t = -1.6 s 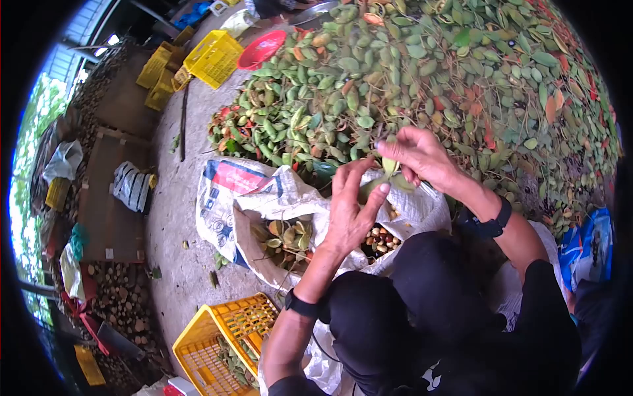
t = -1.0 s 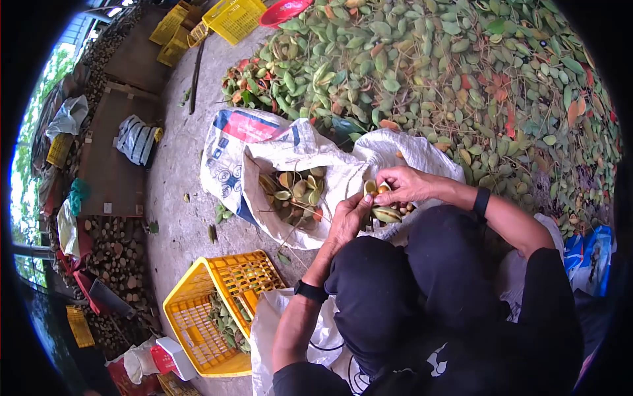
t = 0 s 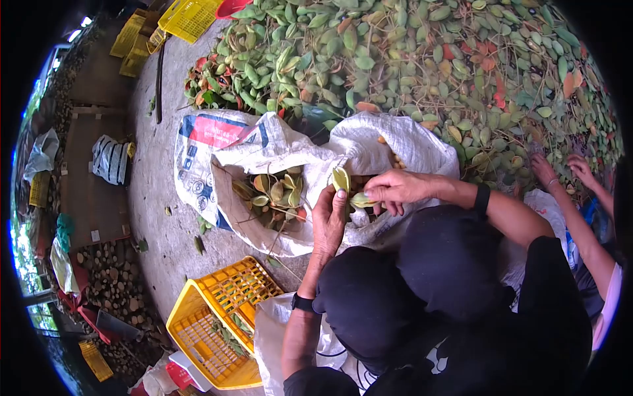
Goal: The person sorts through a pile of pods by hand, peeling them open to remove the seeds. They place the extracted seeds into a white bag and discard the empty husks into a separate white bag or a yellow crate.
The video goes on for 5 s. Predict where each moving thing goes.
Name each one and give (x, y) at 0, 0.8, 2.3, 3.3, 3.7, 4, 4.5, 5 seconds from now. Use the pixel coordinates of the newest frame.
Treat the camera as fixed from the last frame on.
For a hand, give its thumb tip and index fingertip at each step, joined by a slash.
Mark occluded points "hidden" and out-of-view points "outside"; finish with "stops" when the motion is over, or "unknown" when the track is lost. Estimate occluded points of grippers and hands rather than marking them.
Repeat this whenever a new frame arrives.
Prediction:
green pod cluster: (351, 190) (354, 197) (344, 176) (259, 207) (266, 204) stops
small yellowish pod: hidden hidden hidden hidden (447, 62) (410, 54) (413, 58) (375, 131)
left hand: (346, 191)/(344, 185) (354, 201)/(356, 196) (352, 184)/(335, 177) (285, 177)/(286, 175) (244, 141)/(242, 137) (292, 158)/(291, 154) (322, 156)/(318, 149) (389, 128)/(384, 114)
right hand: (369, 189)/(367, 196) (365, 200)/(374, 205) (367, 188)/(356, 176) (438, 124)/(435, 121) (453, 61)/(451, 56) (418, 52)/(412, 41) (419, 37)/(415, 44) (395, 113)/(392, 123)

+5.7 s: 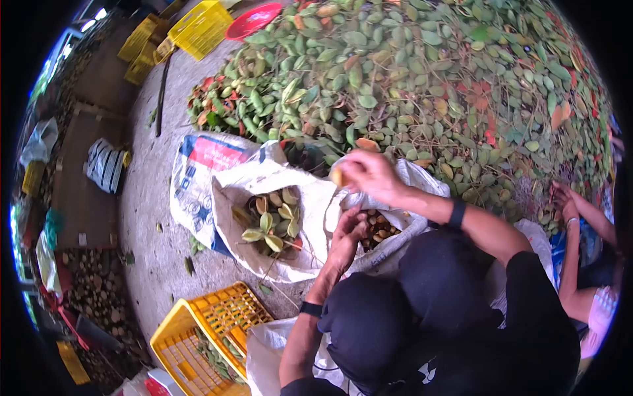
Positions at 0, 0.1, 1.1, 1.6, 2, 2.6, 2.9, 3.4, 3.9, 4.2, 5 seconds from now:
small yellowish pod: (338, 176) (262, 203) (262, 203) (262, 203) (262, 203) (262, 203) (262, 203) (262, 203) (262, 203) (262, 203) hidden
plump green pod: hidden hidden (432, 93) (432, 83) (399, 174) (368, 219) (371, 225) (377, 229) (382, 224) (368, 226) hidden
left hand: (366, 224)/(361, 205) (377, 234)/(373, 212) (357, 244)/(356, 231) (347, 246)/(344, 232) (389, 186)/(384, 177) (375, 225)/(372, 217) (378, 230)/(372, 216) (379, 231)/(376, 223) (365, 235)/(357, 216) (375, 233)/(369, 217) (273, 238)/(259, 229)
right hand: (342, 172)/(338, 170) (301, 218)/(286, 181) (434, 99)/(438, 88) (435, 88)/(435, 88) (414, 170)/(398, 172) (376, 211)/(383, 224) (377, 222)/(385, 221) (379, 223)/(389, 225) (389, 213)/(386, 219) (380, 221)/(371, 219) (442, 107)/(447, 114)

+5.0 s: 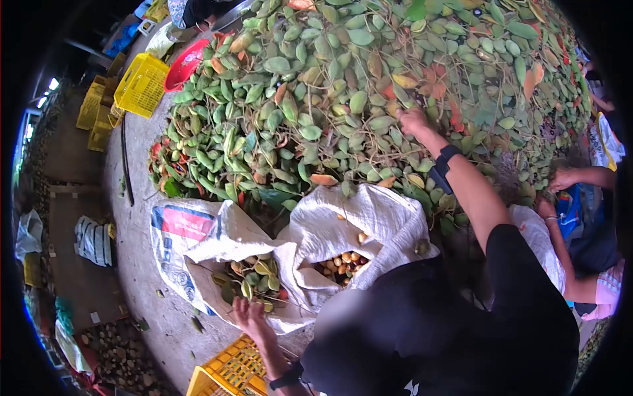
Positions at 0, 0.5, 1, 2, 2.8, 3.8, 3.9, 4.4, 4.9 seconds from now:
brownish-yellow pod pair: (396, 109) (380, 123) (311, 231) (318, 264) (337, 253) (346, 271) (332, 277) (233, 272) (233, 272)
left hand: (253, 304)/(239, 296) (298, 275)/(289, 257) (325, 265)/(325, 249) (319, 281)/(327, 273) (342, 288)/(332, 288) (328, 292)/(328, 295) (311, 302)/(316, 305) (269, 299)/(248, 286) (343, 307)/(344, 297)
right hand: (395, 111)/(402, 117) (407, 144)/(405, 151) (352, 270)/(352, 265) (329, 277)/(332, 268) (326, 286)/(329, 273) (346, 273)/(335, 269) (351, 275)/(338, 267) (381, 267)/(368, 254) (408, 101)/(408, 93)

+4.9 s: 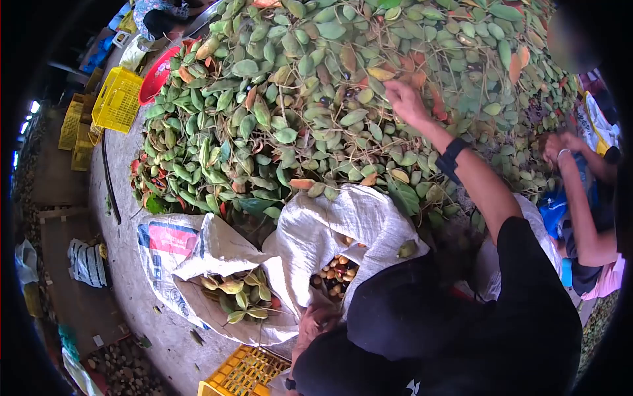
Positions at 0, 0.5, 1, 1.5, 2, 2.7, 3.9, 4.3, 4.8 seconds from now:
left hand: (335, 314)/(335, 303) (315, 305)/(317, 297) (288, 330)/(284, 321) (298, 319)/(295, 311) (294, 319)/(291, 311) (321, 295)/(320, 279) outside (226, 388)/(207, 380) (330, 349)/(317, 317)
right hand: (386, 94)/(385, 86) (368, 110)/(367, 99) (386, 102)/(388, 92) (371, 195)/(367, 174) (433, 145)/(443, 144) (353, 303)/(329, 290) (436, 196)/(435, 177) (426, 198)/(424, 192) (418, 246)/(421, 219)

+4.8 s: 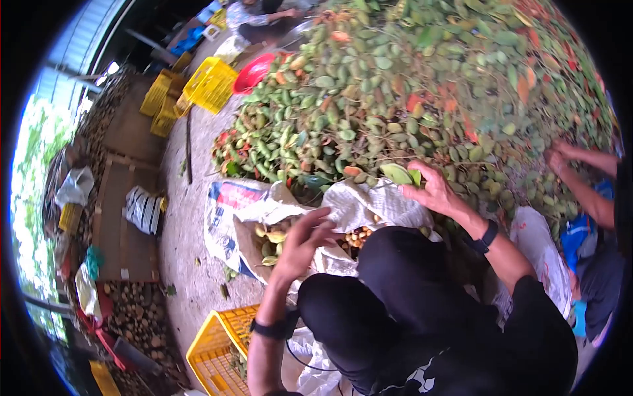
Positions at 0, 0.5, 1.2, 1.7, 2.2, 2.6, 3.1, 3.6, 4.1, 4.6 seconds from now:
large green pod with pale interior: (398, 174) (351, 195) (372, 233) (376, 233) (378, 215) (343, 225) (237, 314) hidden hidden hidden
leafy sprig with pod: (416, 178) (348, 193) (373, 202) (387, 207) (375, 213) (326, 211) (349, 204) (355, 189) (346, 199) (333, 212)
left hand: (327, 226)/(328, 210) (323, 193)/(331, 196) (344, 235)/(340, 226) (360, 237)/(356, 232) (340, 242)/(339, 228) (302, 221)/(320, 217) (214, 308)/(220, 302) (241, 303)/(224, 293) (328, 203)/(339, 196) (318, 219)/(319, 203)
right hand: (405, 191)/(410, 175) (334, 200)/(332, 189) (345, 218)/(349, 218) (351, 221)/(357, 221) (350, 200)/(358, 206) (307, 214)/(313, 216) (324, 184)/(331, 196) (338, 160)/(338, 168) (336, 168)/(333, 173) (339, 202)/(335, 197)

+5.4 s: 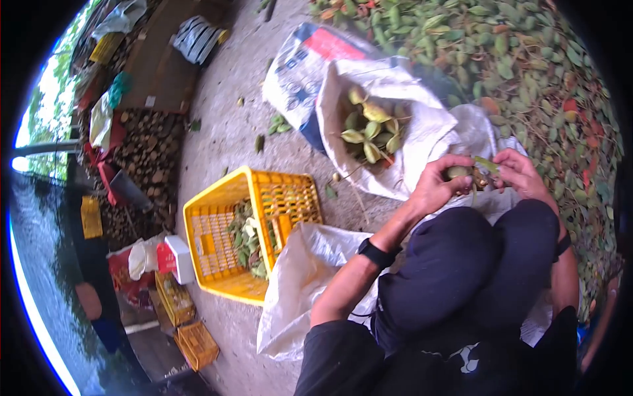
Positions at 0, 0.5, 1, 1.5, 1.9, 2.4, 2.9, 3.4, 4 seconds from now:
leafy sprig with pod: (469, 172) (335, 159) (239, 213) (254, 210) hidden hidden hidden hidden hidden
orange pod husk: (489, 105) (489, 105) (489, 105) (489, 105) (489, 105) (489, 105) (488, 119) (353, 161) (231, 248)
left hand: (469, 179)/(471, 163) (319, 190)/(312, 173) (241, 233)/(232, 229) (256, 226)/(241, 218) (230, 217)/(211, 221) (358, 163)/(352, 124) (487, 132)/(476, 116) (374, 163)/(366, 147) (245, 261)/(240, 254)
right hand: (501, 169)/(497, 163) (516, 169)/(509, 163) (527, 187)/(525, 185) (536, 201)/(533, 196) (551, 174)/(551, 176) (516, 126)/(517, 118) (510, 133)/(512, 128) (504, 124)/(504, 113) (527, 129)/(512, 144)

